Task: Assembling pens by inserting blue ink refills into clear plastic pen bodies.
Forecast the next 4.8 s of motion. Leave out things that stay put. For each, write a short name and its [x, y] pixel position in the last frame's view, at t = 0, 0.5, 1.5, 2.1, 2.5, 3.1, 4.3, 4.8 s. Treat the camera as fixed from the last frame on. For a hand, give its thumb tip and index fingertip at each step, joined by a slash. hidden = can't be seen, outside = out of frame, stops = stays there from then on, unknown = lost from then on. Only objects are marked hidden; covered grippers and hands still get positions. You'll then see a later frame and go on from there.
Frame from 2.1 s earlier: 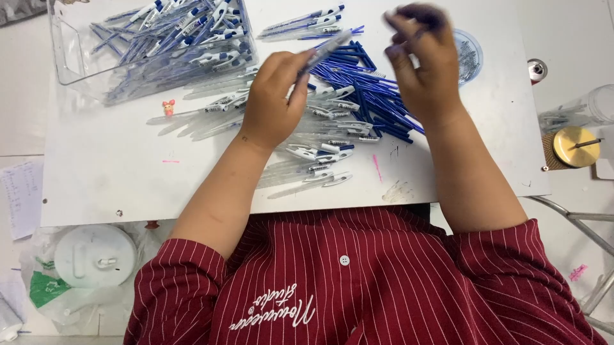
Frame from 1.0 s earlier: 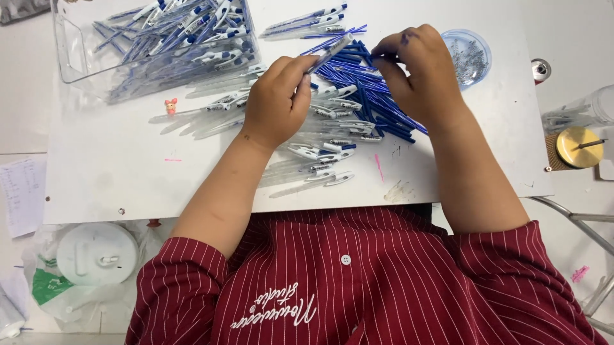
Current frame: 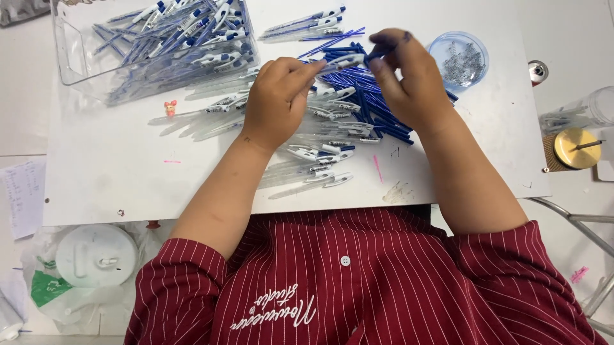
clear pen body with white clip: hidden hidden hidden [317, 87] [316, 72] [313, 61] stops
left hand: [306, 79]/[323, 62] [308, 81]/[324, 72] [207, 35]/[218, 25] [298, 90]/[295, 89] [304, 84]/[305, 71] [292, 73]/[301, 68] stops
right hand: [376, 62]/[373, 39] [371, 68]/[367, 73] [378, 53]/[377, 49] [412, 44]/[408, 37] [395, 81]/[390, 77] [386, 59]/[381, 58] [364, 92]/[368, 77] [373, 77]/[372, 68]

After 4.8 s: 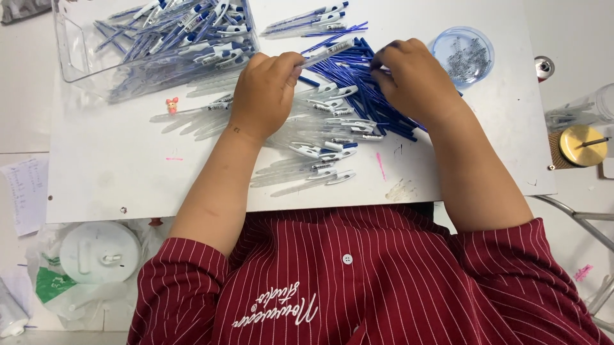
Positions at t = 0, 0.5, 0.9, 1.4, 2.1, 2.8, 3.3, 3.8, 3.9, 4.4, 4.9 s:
clear pen body with white clip: [317, 58] [311, 52] [314, 62] [304, 40] [318, 54] [320, 63] [331, 70] [335, 79] [335, 77] [330, 53] hidden
blue ink refill: hidden [386, 33] [372, 49] hidden hidden hidden hidden hidden hidden hidden hidden
dark blue pen plunger: hidden hidden hidden hidden [382, 32] [375, 46] [373, 59] hidden hidden hidden hidden
left hand: [297, 69]/[301, 68] [287, 65]/[297, 61] [295, 72]/[302, 66] [290, 64]/[292, 56] [298, 70]/[302, 63] [301, 74]/[306, 67] [312, 82]/[315, 76] [317, 90]/[322, 83] [316, 88]/[322, 79] [293, 64]/[308, 59] [205, 28]/[211, 6]
right hand: [375, 73]/[375, 64] [415, 33]/[402, 31] [399, 38]/[388, 40] [390, 51]/[395, 28] [410, 31]/[402, 26] [390, 41]/[386, 37] [379, 55]/[374, 56] [377, 55]/[387, 81] [378, 58]/[373, 68] [396, 45]/[382, 30] [409, 27]/[410, 17]

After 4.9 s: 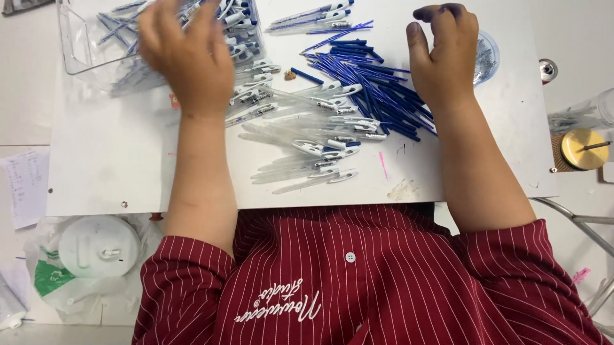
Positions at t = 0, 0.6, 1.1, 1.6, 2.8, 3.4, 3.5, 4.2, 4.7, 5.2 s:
clear pen body with white clip: hidden [309, 76] [303, 70] [304, 71] [303, 73] [321, 69] [324, 74] [327, 81] [305, 67] [307, 68]
left hand: [210, 22]/outside [309, 81]/[309, 76] [307, 77]/[308, 65] [309, 77]/[308, 66] [309, 80]/[306, 69] [317, 74]/[324, 67] [322, 79]/[327, 74] [329, 86]/[332, 77] [312, 71]/[307, 60] [313, 74]/[308, 63]
right hand: [416, 26]/[416, 15] [409, 44]/[410, 42] [409, 62]/[415, 54] [391, 69]/[390, 61] [446, 56]/[442, 49] [379, 62]/[382, 39] [369, 65]/[367, 56] [356, 80]/[355, 67] [379, 61]/[381, 55] [391, 61]/[391, 55]

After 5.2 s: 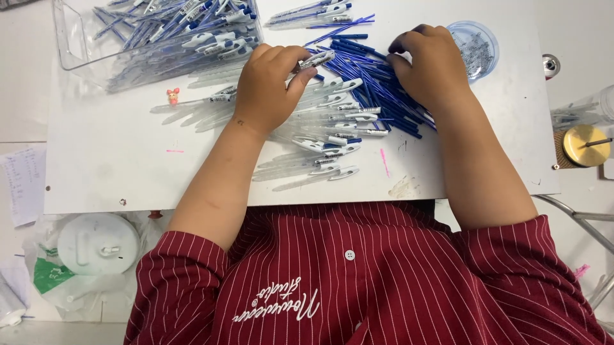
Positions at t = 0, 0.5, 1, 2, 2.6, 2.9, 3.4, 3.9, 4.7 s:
clear pen body with white clip: [306, 63] [306, 61] [304, 57] [304, 58] [303, 58] [305, 63] [307, 66] [315, 73] [323, 78]
dark blue pen plunger: hidden hidden hidden hidden [385, 57] [391, 45] [357, 59] [356, 64] [358, 71]
left hand: [312, 70]/[307, 58] [311, 65]/[307, 56] [309, 62]/[305, 55] [309, 64]/[305, 55] [309, 64]/[305, 53] [310, 69]/[308, 58] [315, 72]/[314, 61] [326, 81]/[321, 69] [329, 85]/[323, 75]
right hand: [391, 56]/[392, 50] [392, 41]/[389, 39] [429, 18]/[421, 21] [429, 16]/[422, 21] [389, 54]/[390, 44] [401, 50]/[403, 43] [376, 60]/[370, 56] [367, 62]/[367, 58] [361, 72]/[362, 68]

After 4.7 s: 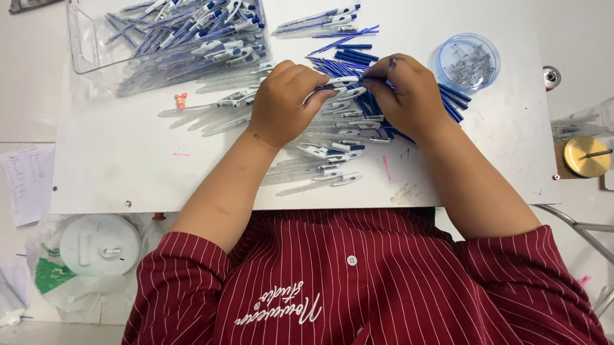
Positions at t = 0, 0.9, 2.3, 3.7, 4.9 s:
clear pen body with white clip: [328, 85] [239, 23] [298, 12] stops
clear pen body with white clip: hidden hidden [307, 96] [318, 73] [317, 79]
left hand: [335, 92]/[329, 82] [241, 29]/[239, 11] [316, 103]/[310, 93] [314, 79]/[313, 75] [314, 85]/[313, 81]
right hand: [365, 80]/[367, 76] [413, 38]/[413, 24] [434, 43]/[433, 39] [472, 46]/[465, 47] [457, 62]/[457, 55]

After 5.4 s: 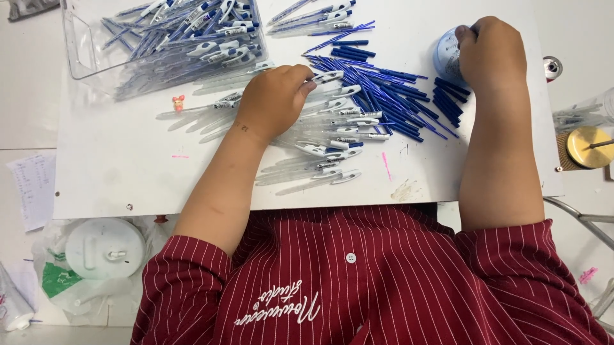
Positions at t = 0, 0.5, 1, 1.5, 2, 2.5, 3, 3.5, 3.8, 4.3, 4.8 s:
clear pen body with white clip: [313, 80] [316, 75] [324, 81] [322, 76] [313, 66] [316, 71] [316, 70] [316, 68] [315, 68] [315, 69] [320, 74]
blue ink refill: hidden hidden hidden hidden hidden hidden hidden [382, 60] [376, 50] [410, 41] [405, 40]
left hand: [311, 85]/[308, 82] [311, 80]/[314, 76] [316, 85]/[324, 80] [317, 78]/[319, 78] [310, 71]/[309, 67] [313, 77]/[312, 73] [312, 76]/[313, 71] [310, 75]/[311, 69] [310, 75]/[310, 71] [310, 75]/[312, 71] [317, 78]/[319, 74]
right hand: [465, 30]/[472, 51] [412, 36]/[420, 31] [366, 75]/[368, 69] [372, 65]/[382, 48] [376, 74]/[377, 64] [383, 75]/[385, 71] [378, 73]/[380, 67] [384, 65]/[383, 58] [391, 73]/[367, 63] [408, 40]/[415, 35] [409, 34]/[420, 33]

